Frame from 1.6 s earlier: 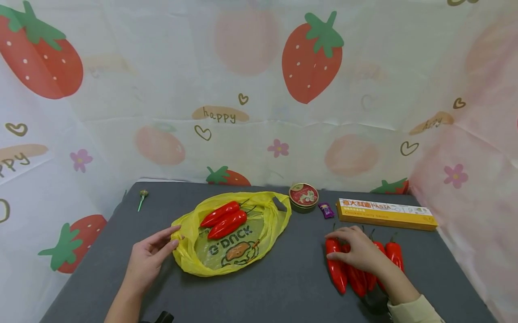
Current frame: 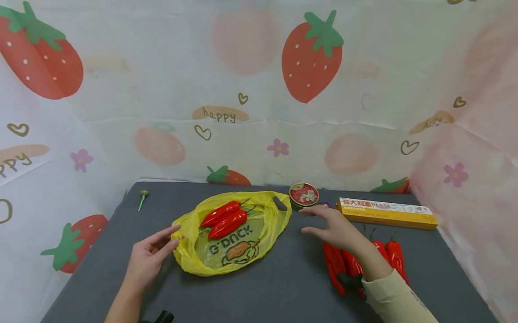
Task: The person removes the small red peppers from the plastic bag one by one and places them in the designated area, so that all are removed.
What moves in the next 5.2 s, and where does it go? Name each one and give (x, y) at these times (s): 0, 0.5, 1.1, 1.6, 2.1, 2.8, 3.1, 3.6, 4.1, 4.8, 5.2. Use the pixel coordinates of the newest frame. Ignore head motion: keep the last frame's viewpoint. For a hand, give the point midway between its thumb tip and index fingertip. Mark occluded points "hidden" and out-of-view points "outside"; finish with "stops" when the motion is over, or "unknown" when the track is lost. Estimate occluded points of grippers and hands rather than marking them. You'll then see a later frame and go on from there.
small red pepper: (229, 224) (229, 224) (229, 224) (228, 225) (228, 230) (244, 218) (261, 223) (284, 234) (310, 250) (319, 263) (321, 266)
right hand: (295, 218) (270, 206) (243, 204) (234, 212) (237, 220) (245, 198) (259, 194) (279, 208) (297, 225) (303, 236) (304, 239)

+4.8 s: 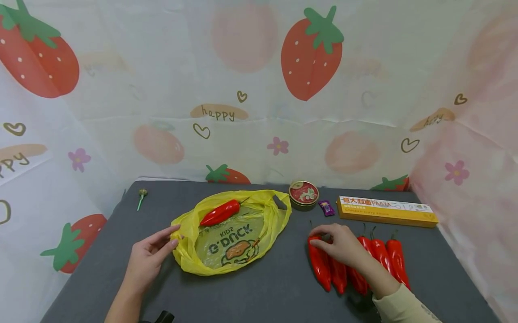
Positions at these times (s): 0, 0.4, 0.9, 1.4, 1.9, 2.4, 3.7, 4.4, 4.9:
small red pepper: (220, 213) (220, 213) (220, 213) (220, 213) (220, 213) (220, 213) (221, 215) (228, 201) (258, 203)
right hand: (303, 235) (304, 237) (305, 237) (303, 227) (279, 211) (250, 196) (231, 205) (237, 192) (266, 177)

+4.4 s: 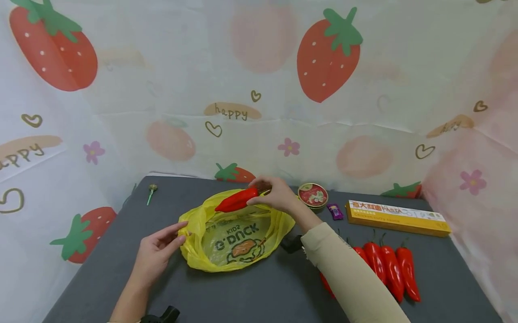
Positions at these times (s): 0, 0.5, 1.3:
small red pepper: (237, 200) (268, 203) (306, 253)
right hand: (246, 192) (276, 178) (295, 227)

